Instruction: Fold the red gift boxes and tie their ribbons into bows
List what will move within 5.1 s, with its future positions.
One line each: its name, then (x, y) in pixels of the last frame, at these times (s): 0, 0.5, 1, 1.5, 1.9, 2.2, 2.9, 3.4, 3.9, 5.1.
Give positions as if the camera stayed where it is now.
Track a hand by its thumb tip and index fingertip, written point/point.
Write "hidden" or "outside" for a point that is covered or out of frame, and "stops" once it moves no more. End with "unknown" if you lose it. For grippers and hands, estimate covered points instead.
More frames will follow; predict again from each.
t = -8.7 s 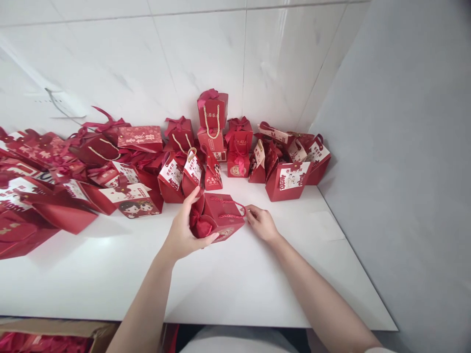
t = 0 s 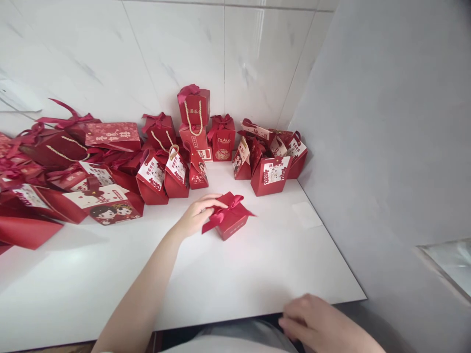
small red gift box with satin bow and gold emblem: (230, 216) (223, 222) (225, 222) (226, 216) (216, 221) (217, 221) (217, 220) (212, 219) (214, 221) (215, 222)
left hand: (212, 210)/(226, 208) (205, 212)/(207, 216) (212, 216)/(207, 225) (212, 216)/(205, 223) (214, 214)/(201, 215) (218, 218)/(203, 218) (219, 219)/(205, 219) (203, 206)/(203, 205) (216, 221)/(215, 222) (209, 219)/(206, 220)
right hand: (279, 305)/(284, 321) (203, 244)/(197, 232) (220, 240)/(215, 240) (220, 233)/(214, 231) (217, 242)/(208, 242) (214, 244)/(208, 248) (210, 251)/(209, 257) (239, 196)/(233, 198) (224, 209)/(221, 215) (225, 212)/(231, 219)

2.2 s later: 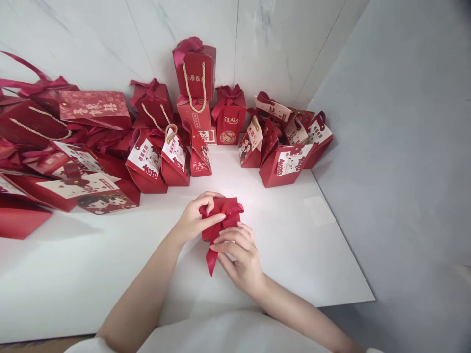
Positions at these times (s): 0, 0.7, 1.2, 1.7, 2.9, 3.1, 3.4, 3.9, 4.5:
left hand: (223, 215)/(206, 214) (224, 215)/(208, 216) (207, 202)/(206, 199) (221, 218)/(220, 218) (213, 216)/(209, 216) (206, 215)/(204, 216) (210, 212)/(197, 219) (223, 220)/(222, 219) (218, 216)/(220, 217)
right hand: (220, 246)/(213, 251) (215, 254)/(213, 261) (253, 194)/(244, 195) (231, 206)/(228, 211) (233, 209)/(239, 217) (233, 208)/(234, 217) (236, 206)/(242, 219) (241, 212)/(250, 220) (239, 239)/(250, 245)

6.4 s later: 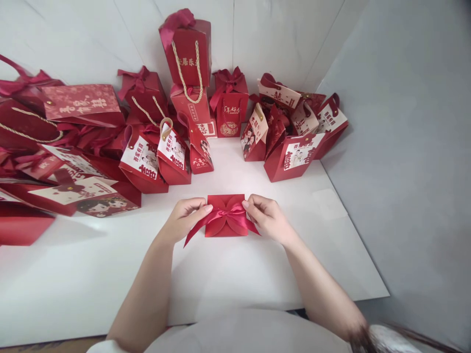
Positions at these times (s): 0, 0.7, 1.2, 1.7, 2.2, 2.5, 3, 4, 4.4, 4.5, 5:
small red gift box with satin bow and gold emblem: (226, 215) (225, 210) (227, 206) (228, 206) (225, 207) (227, 208) (225, 210) (228, 186) stops
left hand: (213, 206)/(198, 219) (208, 200)/(196, 214) (208, 203)/(201, 214) (209, 202)/(199, 215) (211, 202)/(211, 192) (222, 214)/(229, 207) (220, 236)/(212, 184) (213, 197)/(218, 180) stops
right hand: (244, 201)/(253, 218) (244, 200)/(252, 217) (246, 196)/(255, 212) (248, 194)/(255, 212) (247, 195)/(249, 206) (248, 193)/(247, 200) (244, 225)/(240, 181) (242, 196)/(234, 183) stops

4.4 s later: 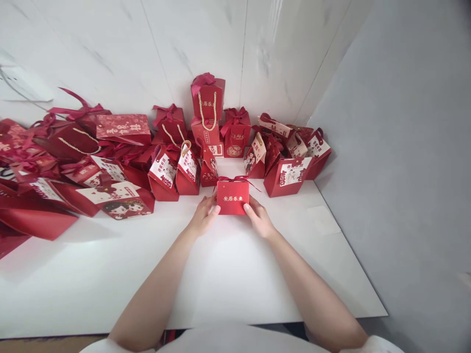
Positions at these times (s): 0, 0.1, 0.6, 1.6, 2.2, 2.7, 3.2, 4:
small red gift box with satin bow and gold emblem: (233, 196) (233, 197) (233, 197) (230, 188) (237, 191) (243, 195) (241, 194) (231, 195)
left hand: (220, 204)/(224, 190) (220, 205)/(225, 190) (220, 204)/(225, 191) (235, 212)/(217, 185) (222, 204)/(225, 186) (230, 207)/(227, 189) (227, 205)/(220, 187) (209, 200)/(244, 202)
right hand: (244, 203)/(237, 194) (244, 203)/(238, 193) (244, 203)/(239, 192) (240, 212)/(250, 191) (251, 204)/(254, 202) (259, 197)/(255, 188) (258, 198)/(258, 185) (245, 208)/(255, 188)

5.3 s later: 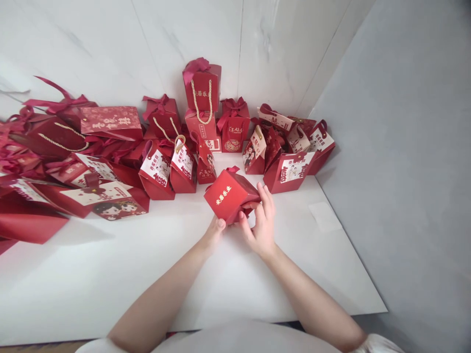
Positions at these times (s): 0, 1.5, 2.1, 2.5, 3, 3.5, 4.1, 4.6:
left hand: (225, 218)/(243, 197) (225, 216)/(228, 190) (222, 215)/(230, 193) (221, 212)/(228, 190) (227, 218)/(218, 188) (216, 199)/(212, 186) (228, 211)/(213, 186) (223, 218)/(216, 185)
right hand: (243, 214)/(243, 209) (231, 217)/(247, 211) (233, 217)/(246, 211) (230, 217)/(257, 190) (249, 217)/(253, 188) (235, 210)/(253, 184) (241, 208)/(246, 191) unknown

